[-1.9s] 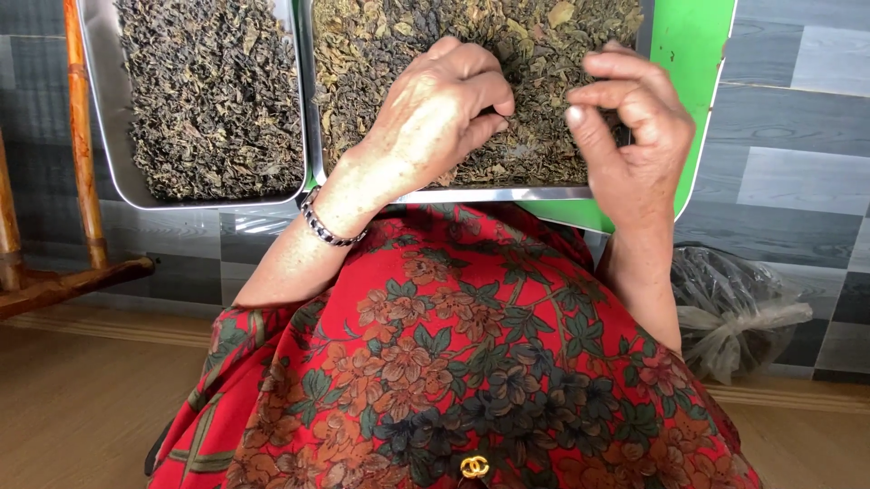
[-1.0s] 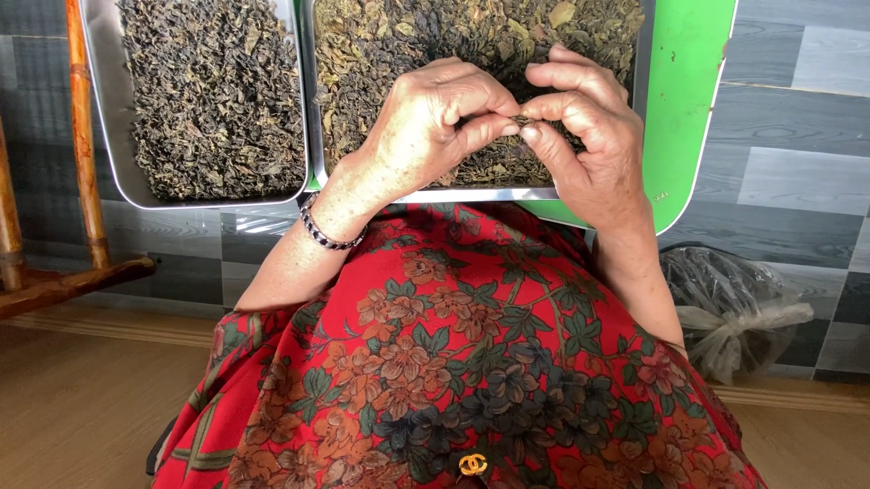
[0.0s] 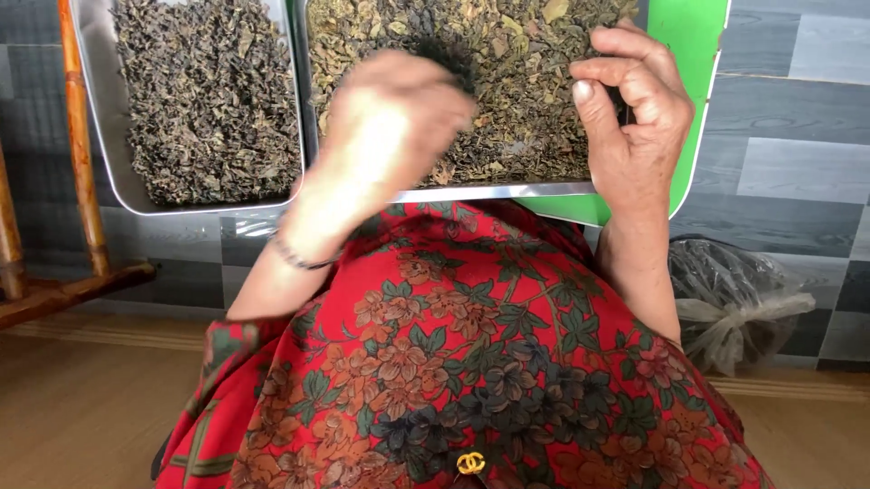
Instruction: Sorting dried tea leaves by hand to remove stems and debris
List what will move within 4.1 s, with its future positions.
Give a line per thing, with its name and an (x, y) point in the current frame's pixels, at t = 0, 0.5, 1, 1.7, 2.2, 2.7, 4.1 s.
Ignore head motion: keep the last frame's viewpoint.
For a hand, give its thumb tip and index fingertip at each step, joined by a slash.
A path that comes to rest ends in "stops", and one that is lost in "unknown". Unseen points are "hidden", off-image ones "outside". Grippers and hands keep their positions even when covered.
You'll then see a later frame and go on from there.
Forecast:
left hand: (451, 102)/(461, 111) (541, 134)/(542, 100) (485, 75)/(519, 53) (507, 135)/(507, 139) (507, 133)/(511, 130) (514, 93)/(519, 73) (176, 79)/(174, 72)
right hand: (580, 78)/(579, 64) (585, 77)/(583, 66) (581, 81)/(580, 68) (579, 77)/(576, 70) (578, 81)/(575, 73) (575, 80)/(573, 72) (490, 130)/(491, 119)

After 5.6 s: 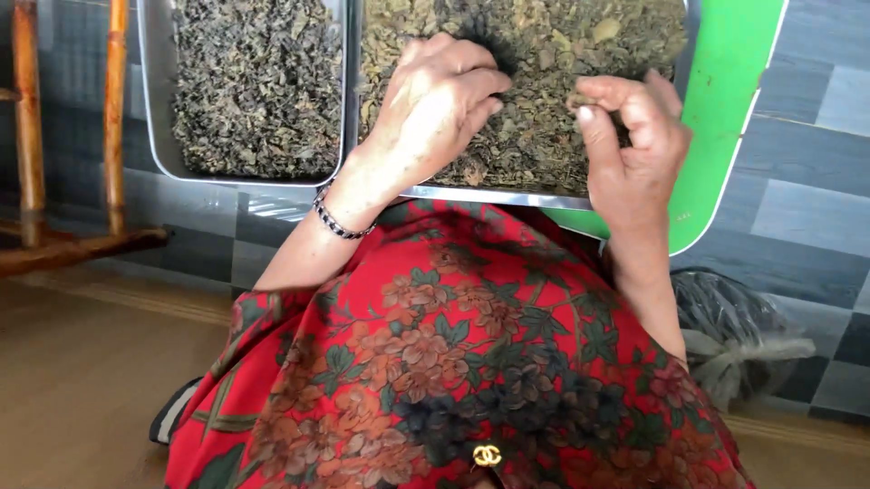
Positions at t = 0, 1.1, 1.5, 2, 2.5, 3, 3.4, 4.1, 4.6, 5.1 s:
left hand: (498, 102)/(510, 81) (539, 110)/(532, 118) (503, 77)/(517, 74) (428, 46)/(454, 34) (519, 105)/(522, 107) (517, 158)/(519, 160) (534, 122)/(538, 106) (445, 76)/(455, 62) (244, 60)/(219, 33) (384, 81)/(378, 54)
right hand: (584, 103)/(583, 95) (572, 102)/(574, 96) (573, 103)/(571, 98) (570, 102)/(572, 101) (565, 109)/(567, 101) (563, 108)/(566, 102) (566, 107)/(568, 100) (562, 112)/(562, 105) (513, 163)/(525, 138) (533, 118)/(534, 114)

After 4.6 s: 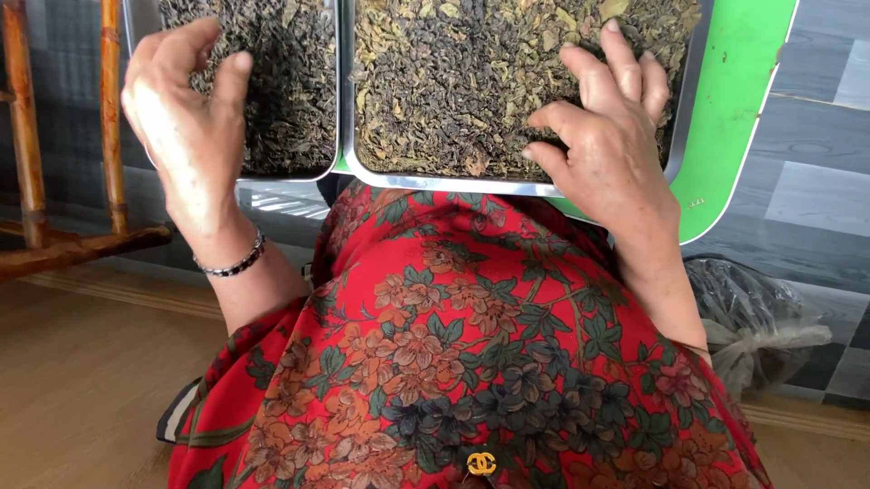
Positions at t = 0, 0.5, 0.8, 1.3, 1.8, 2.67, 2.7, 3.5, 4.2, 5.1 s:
left hand: (244, 53)/(217, 25) (389, 71)/(383, 43) (544, 138)/(558, 86) (558, 133)/(569, 100) (489, 85)/(477, 74) (228, 41)/(205, 38) (229, 42)/(207, 38) (548, 141)/(568, 111) (474, 93)/(483, 73) (544, 131)/(567, 104)
right hand: (523, 154)/(536, 127) (545, 106)/(545, 102) (563, 111)/(549, 102) (564, 107)/(543, 96) (509, 148)/(526, 127) (514, 149)/(525, 128) (515, 147)/(524, 130) (552, 122)/(550, 121) (579, 94)/(575, 88) (678, 78)/(666, 65)

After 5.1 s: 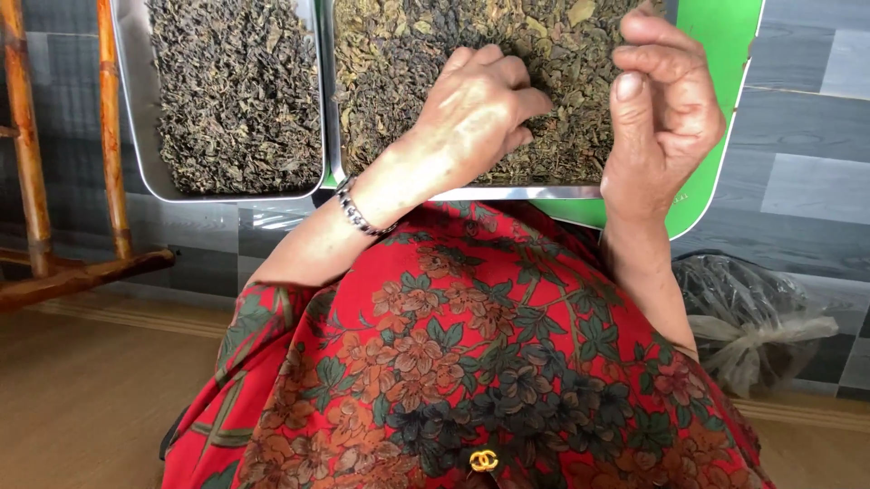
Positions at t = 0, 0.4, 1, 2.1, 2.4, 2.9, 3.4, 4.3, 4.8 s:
small dried tea leaf with stem: hidden hidden hidden (550, 97) (532, 90) (523, 82) hidden hidden hidden
left hand: (522, 133)/(541, 105) (521, 106)/(522, 110) (532, 136)/(519, 135) (539, 99)/(550, 105) (537, 99)/(546, 105) (528, 93)/(541, 88) (498, 96)/(497, 94) (170, 88)/(170, 115) (297, 60)/(288, 51)
right hand: (631, 72)/(623, 60) (624, 71)/(615, 62) (623, 79)/(607, 72) (562, 96)/(564, 90) (575, 92)/(576, 73) (529, 120)/(547, 103) (542, 106)/(552, 107) (266, 83)/(281, 115) (508, 22)/(462, 26)

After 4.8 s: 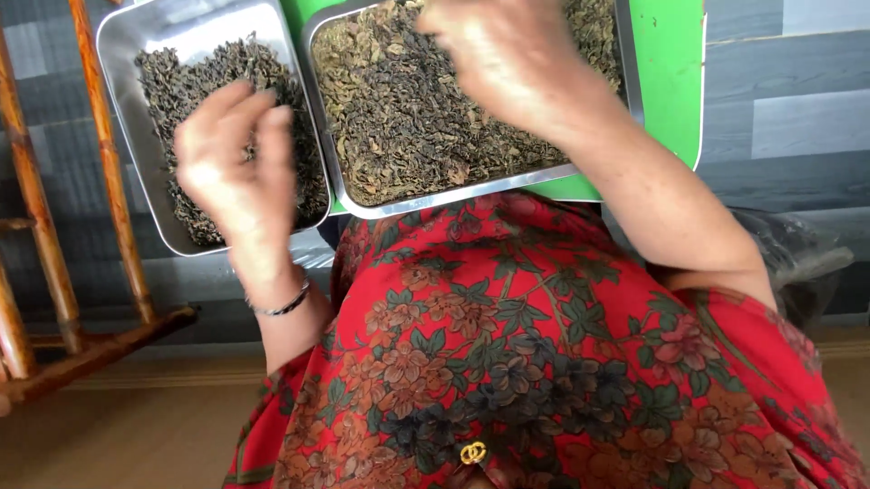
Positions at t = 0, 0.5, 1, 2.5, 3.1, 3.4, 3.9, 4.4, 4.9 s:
large shallow metal tray of tea leaves: (470, 90) (470, 90) (470, 90) (470, 90) (470, 90) (470, 90) (470, 90) (470, 90) (488, 99)
left hand: (278, 105)/(268, 98) (441, 67)/(444, 60) (463, 64)/(458, 66) (405, 99)/(400, 89) (415, 111)/(414, 102) (430, 110)/(430, 93) (462, 128)/(470, 96) (216, 118)/(203, 99) (445, 83)/(446, 88)
right hand: (468, 29)/(426, 41) (496, 103)/(502, 84) (506, 111)/(513, 99) (476, 45)/(465, 4) (500, 80)/(507, 91) (498, 80)/(499, 69) (510, 86)/(498, 85) (545, 91)/(550, 88) (648, 61)/(617, 56)

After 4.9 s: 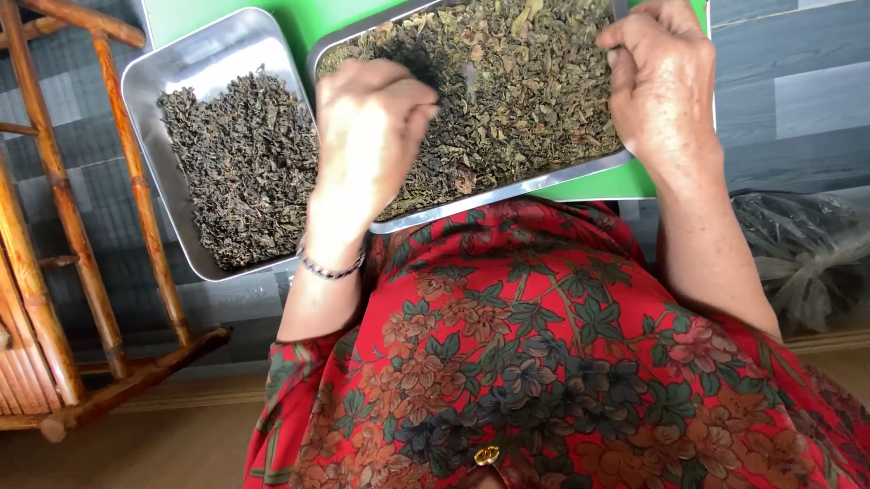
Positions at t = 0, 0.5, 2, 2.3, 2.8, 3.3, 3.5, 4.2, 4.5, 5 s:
small dried tea leaf piece: hidden hidden hidden hidden (458, 106) (445, 137) hidden hidden hidden hidden
left hand: (432, 91)/(433, 96) (494, 109)/(485, 100) (263, 120)/(268, 126) (234, 161)/(230, 154) (349, 137)/(342, 121) (438, 141)/(441, 125) (345, 134)/(334, 125) (226, 162)/(197, 144) (256, 138)/(253, 149) (449, 116)/(441, 98)
right hand: (638, 49)/(605, 48) (643, 95)/(626, 84) (455, 57)/(439, 55) (444, 59)/(453, 61) (463, 106)/(451, 117) (454, 128)/(452, 139) (459, 113)/(452, 111) (443, 110)/(447, 109) (459, 90)/(464, 92) (492, 133)/(497, 132)

